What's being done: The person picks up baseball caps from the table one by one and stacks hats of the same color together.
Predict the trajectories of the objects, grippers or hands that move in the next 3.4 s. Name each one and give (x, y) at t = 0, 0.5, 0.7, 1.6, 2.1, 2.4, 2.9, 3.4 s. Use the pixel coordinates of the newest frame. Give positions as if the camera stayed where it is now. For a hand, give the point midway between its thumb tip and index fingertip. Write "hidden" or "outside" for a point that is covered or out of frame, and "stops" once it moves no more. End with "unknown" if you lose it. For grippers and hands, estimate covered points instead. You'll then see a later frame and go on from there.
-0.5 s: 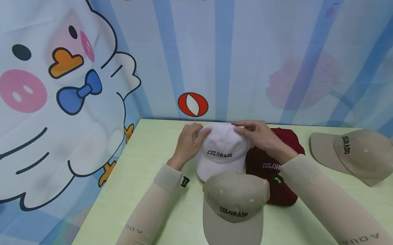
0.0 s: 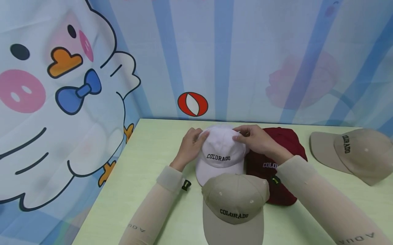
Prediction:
left hand: (207, 134) (205, 132) (204, 130) (204, 128) (213, 121) (225, 118) (259, 119) (284, 128)
right hand: (229, 133) (232, 136) (233, 137) (235, 139) (245, 135) (254, 136) (275, 134) (303, 137)

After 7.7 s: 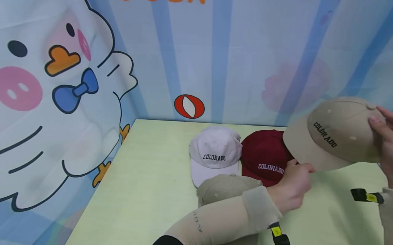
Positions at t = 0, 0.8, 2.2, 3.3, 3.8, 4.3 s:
beige baseball cap: (335, 134) (325, 131) (265, 179) (239, 213) (232, 213) (230, 211)
left hand: (298, 160) (267, 143) (245, 142) (225, 188) (219, 188) (216, 187)
right hand: (358, 113) (351, 108) (281, 144) (244, 179) (240, 182) (237, 184)

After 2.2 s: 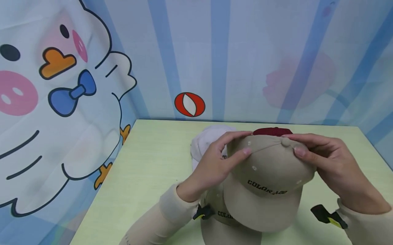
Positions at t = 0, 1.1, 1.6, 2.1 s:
beige baseball cap: (268, 179) (241, 214) (235, 214) (233, 211)
left hand: (246, 141) (226, 188) (221, 188) (218, 187)
right hand: (284, 142) (246, 178) (242, 182) (239, 183)

